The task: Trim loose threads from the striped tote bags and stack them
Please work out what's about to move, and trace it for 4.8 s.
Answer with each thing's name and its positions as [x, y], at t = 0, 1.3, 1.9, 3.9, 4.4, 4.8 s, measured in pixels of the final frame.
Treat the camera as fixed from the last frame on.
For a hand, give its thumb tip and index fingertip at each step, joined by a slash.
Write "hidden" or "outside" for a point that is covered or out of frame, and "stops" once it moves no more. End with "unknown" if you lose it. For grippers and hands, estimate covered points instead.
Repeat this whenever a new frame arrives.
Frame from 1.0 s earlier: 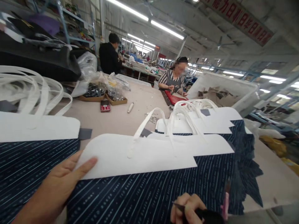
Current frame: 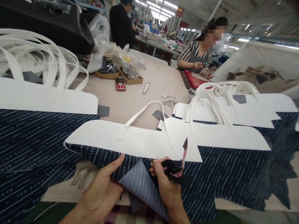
black and pink thread snips: [175, 170] [168, 171] [175, 172] [200, 175] [190, 173] [183, 170]
navy striped tote bag panel: [138, 163] [132, 170] [132, 170] [37, 120] stops
navy striped tote bag panel: [224, 156] [224, 156] [224, 156] [224, 156] [214, 154] [155, 155]
left hand: [126, 154]/[124, 146] [123, 160]/[123, 154] [126, 163]/[124, 151] [146, 136]/[146, 133] [185, 136]/[183, 139] [122, 123]/[121, 115]
right hand: [156, 160]/[153, 168] [150, 160]/[147, 168] [155, 160]/[153, 169] [183, 165]/[178, 173] unknown

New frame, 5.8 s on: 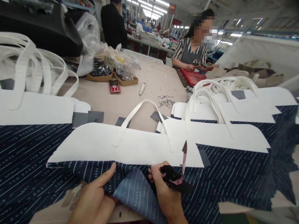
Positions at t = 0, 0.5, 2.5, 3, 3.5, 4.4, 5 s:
black and pink thread snips: [174, 177] [172, 176] [185, 178] [191, 177] [198, 175] [241, 198] [195, 178]
navy striped tote bag panel: [131, 174] [129, 172] [130, 176] [79, 162] outside stops
navy striped tote bag panel: [224, 157] [224, 157] [224, 157] [224, 157] [224, 157] [205, 151] hidden
right hand: [154, 166]/[151, 175] [152, 166]/[150, 175] [154, 160]/[153, 164] unknown

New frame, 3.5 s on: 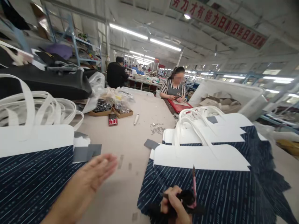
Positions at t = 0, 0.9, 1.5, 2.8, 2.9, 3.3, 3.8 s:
black and pink thread snips: [187, 199] [220, 214] [185, 204] outside outside outside outside
navy striped tote bag panel: [201, 176] [205, 175] hidden [118, 223] [120, 223] outside outside
left hand: [109, 163]/[109, 155] [164, 168]/[163, 176] unknown
right hand: [171, 192]/[170, 202] [202, 207]/[197, 217] [167, 195]/[165, 208] [137, 218]/outside [137, 217]/outside [135, 221]/outside [132, 223]/outside

